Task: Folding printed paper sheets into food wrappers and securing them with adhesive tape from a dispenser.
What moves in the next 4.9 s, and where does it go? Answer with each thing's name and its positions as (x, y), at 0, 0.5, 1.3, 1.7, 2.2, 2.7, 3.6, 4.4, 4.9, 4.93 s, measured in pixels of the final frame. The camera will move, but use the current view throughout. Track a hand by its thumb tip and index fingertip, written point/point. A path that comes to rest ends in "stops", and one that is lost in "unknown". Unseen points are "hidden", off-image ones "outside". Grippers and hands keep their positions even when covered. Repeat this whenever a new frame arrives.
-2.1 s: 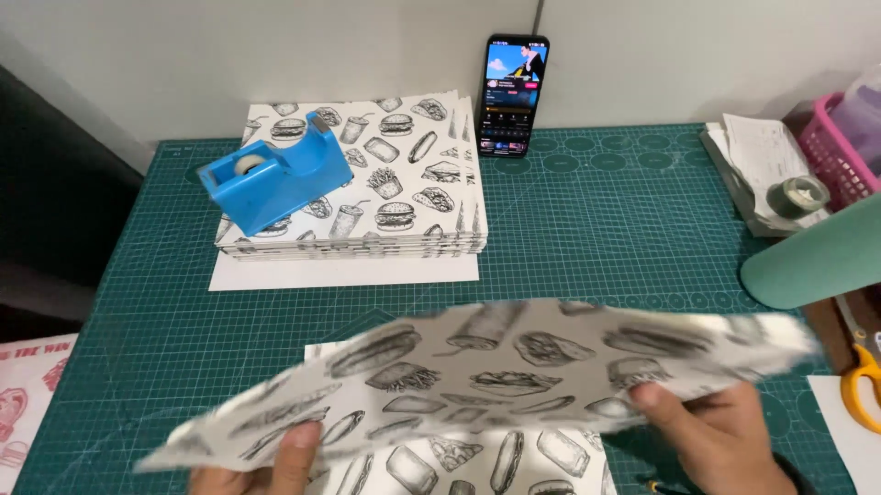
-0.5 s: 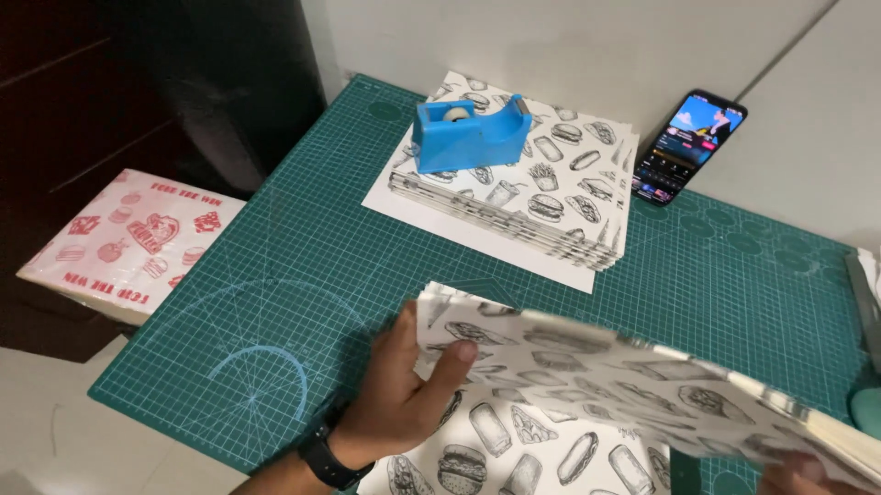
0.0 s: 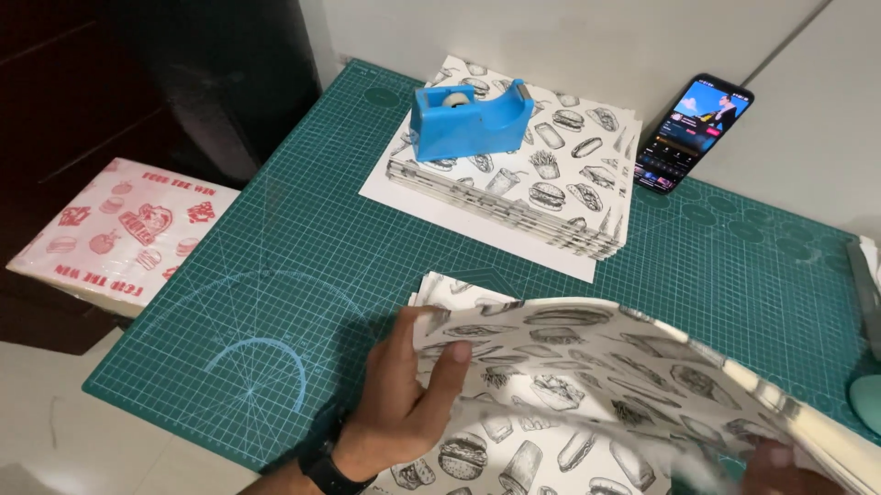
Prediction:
bundle of food-print paper sheets: (619, 374) (611, 381) (572, 371) (534, 388) (302, 318) (246, 265) (277, 251) (268, 253) (260, 253) (258, 253)
single food-print paper sheet: (578, 429) (577, 408) (544, 486) outside (500, 417) (513, 425) (513, 421) (498, 413) (499, 405) (496, 404)
left hand: (461, 345)/(454, 343) (456, 345)/(461, 327) (469, 321)/(476, 287) (447, 323)/(451, 300) (220, 288)/(222, 271) (141, 263)/(142, 247) (179, 239)/(178, 227) (186, 228)/(180, 238) (175, 234)/(174, 242) (171, 233)/(169, 244)

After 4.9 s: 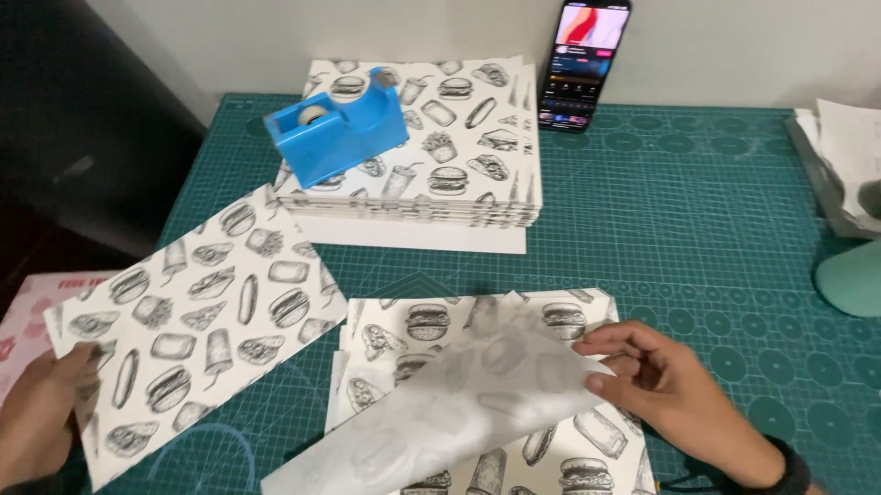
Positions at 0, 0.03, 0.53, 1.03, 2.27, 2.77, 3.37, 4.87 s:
bundle of food-print paper sheets: (197, 323) (195, 323) (192, 312) (211, 302) stops
single food-print paper sheet: (454, 412) (451, 412) (475, 398) (483, 407) (488, 443) (496, 416) (489, 404) (494, 377)
left hand: (85, 342)/(93, 347) (81, 342)/(90, 350) (168, 311)/(173, 304) (432, 450)/(429, 371) outside outside/(519, 488) outside/(514, 466) (551, 327)/(554, 306)
right hand: (590, 379)/(576, 347) (590, 381)/(576, 347) (588, 386)/(580, 347) (589, 393)/(580, 350) (585, 416)/(570, 374) (595, 403)/(573, 362) (577, 403)/(561, 361) (603, 340)/(609, 321)

